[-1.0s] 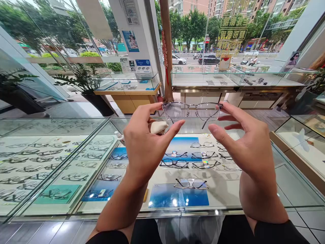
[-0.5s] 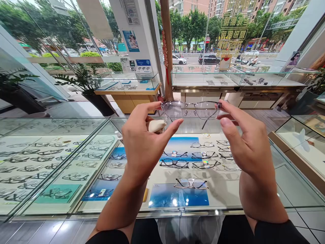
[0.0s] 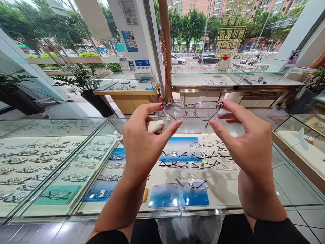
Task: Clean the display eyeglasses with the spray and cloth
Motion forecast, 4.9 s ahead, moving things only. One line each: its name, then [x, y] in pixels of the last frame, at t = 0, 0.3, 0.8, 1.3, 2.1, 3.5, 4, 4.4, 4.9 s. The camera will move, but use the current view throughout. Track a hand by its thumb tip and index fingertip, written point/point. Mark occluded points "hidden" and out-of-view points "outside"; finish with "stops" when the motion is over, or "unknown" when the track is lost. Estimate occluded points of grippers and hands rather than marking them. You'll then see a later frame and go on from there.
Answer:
left hand: [182, 120]/[164, 108] [182, 121]/[164, 107] [182, 120]/[165, 109] [182, 120]/[164, 109] [184, 120]/[164, 105] [182, 120]/[158, 97] [187, 120]/[164, 99] [189, 122]/[162, 96] [189, 126]/[161, 97]
right hand: [212, 122]/[217, 99] [213, 122]/[217, 99] [213, 123]/[218, 99] [212, 123]/[216, 101] [214, 121]/[216, 100] [231, 105]/[223, 101] [233, 104]/[225, 101] [233, 104]/[224, 102] [230, 107]/[222, 106]

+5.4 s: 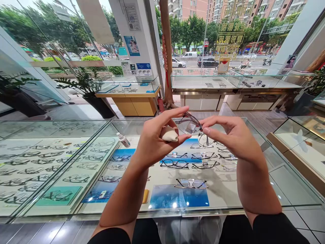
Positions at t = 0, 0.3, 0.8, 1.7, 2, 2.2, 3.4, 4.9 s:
dark browline eyeglasses: [192, 125] [194, 120] [191, 113] [177, 141] [178, 145] [178, 145] [179, 154] [179, 154]
white cleaning cloth: [170, 135] [170, 133] [176, 134] [157, 134] [158, 136] stops
white display case drawer: hidden hidden hidden hidden hidden hidden [174, 221] [184, 203]
left hand: [194, 138]/[187, 110] [193, 133]/[184, 106] [197, 124]/[194, 126] [173, 140]/[174, 140] [174, 144]/[175, 143] [174, 145]/[176, 143] outside [187, 204]/[186, 207]
right hand: [202, 130]/[201, 133] [201, 126]/[200, 130] [197, 125]/[191, 124] [201, 122]/[207, 134] [201, 122]/[207, 134] [201, 122]/[208, 134] [210, 154]/[221, 165] [234, 209]/[234, 190]

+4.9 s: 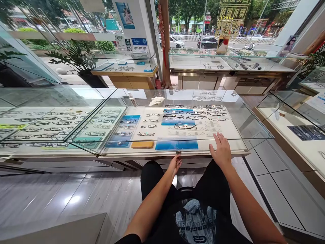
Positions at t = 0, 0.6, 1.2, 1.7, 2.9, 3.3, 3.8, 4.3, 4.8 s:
rimless eyeglasses: [185, 126] [185, 126] [185, 126] [180, 130] [176, 144] stops
white display case drawer: [178, 155] [178, 158] [178, 165] stops
left hand: [180, 154]/[179, 156] [180, 161]/[179, 163] [179, 177]/[178, 178] [180, 179]/[178, 181] [139, 123]/[128, 121] [139, 123]/[129, 121] [137, 121]/[123, 120] stops
right hand: [211, 143]/[213, 134] [208, 157]/[212, 144] [184, 134]/[184, 130] [181, 133]/[182, 132] [179, 149]/[177, 144] [179, 150]/[177, 145] [175, 164]/[175, 166] [198, 117]/[198, 116] [197, 116]/[197, 117]

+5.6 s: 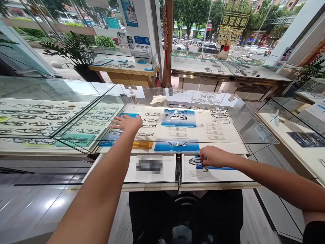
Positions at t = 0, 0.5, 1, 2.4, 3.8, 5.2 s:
thin dark-framed eyeglasses: [198, 162] [193, 137] [190, 129] [189, 134] stops
thin metal-framed eyeglasses: [200, 111] [200, 111] [200, 111] hidden [196, 111] [193, 132]
right hand: [205, 161]/[203, 163] [197, 139]/[195, 140] [193, 127]/[190, 128] [188, 127]/[188, 128] [197, 113]/[197, 113] [191, 139]/[194, 130]

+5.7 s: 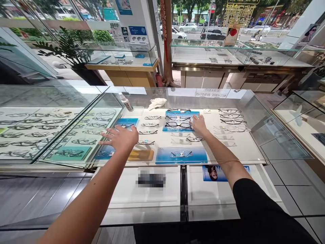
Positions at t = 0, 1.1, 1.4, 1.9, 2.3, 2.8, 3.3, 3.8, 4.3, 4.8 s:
thick black-framed eyeglasses: [178, 125] [178, 125] [178, 125] [178, 125] [178, 125] [181, 123] [177, 142] [180, 186] [177, 141] [174, 133]
left hand: [133, 125]/[116, 127] [132, 126]/[116, 127] [133, 125]/[117, 126] [135, 124]/[119, 125] [160, 122]/[159, 119] [178, 125]/[176, 123] [173, 143]/[170, 141] [175, 189]/[173, 188] [173, 144]/[173, 145] [171, 135]/[172, 136]
right hand: [191, 122]/[192, 117] [181, 137]/[182, 137] [187, 178]/[190, 179] [247, 129]/[250, 124] [263, 133]/[273, 130] [262, 133]/[272, 130] [262, 133]/[271, 129] [263, 133]/[272, 130] stops

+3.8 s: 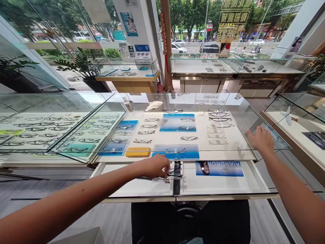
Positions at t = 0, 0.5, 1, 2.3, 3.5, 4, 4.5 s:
thick black-framed eyeglasses: [170, 176] [171, 140] [170, 133] [170, 137] stops
left hand: [165, 178]/[164, 178] [168, 143]/[168, 144] [167, 135]/[168, 136] [168, 140]/[167, 139] [174, 133]/[172, 132] stops

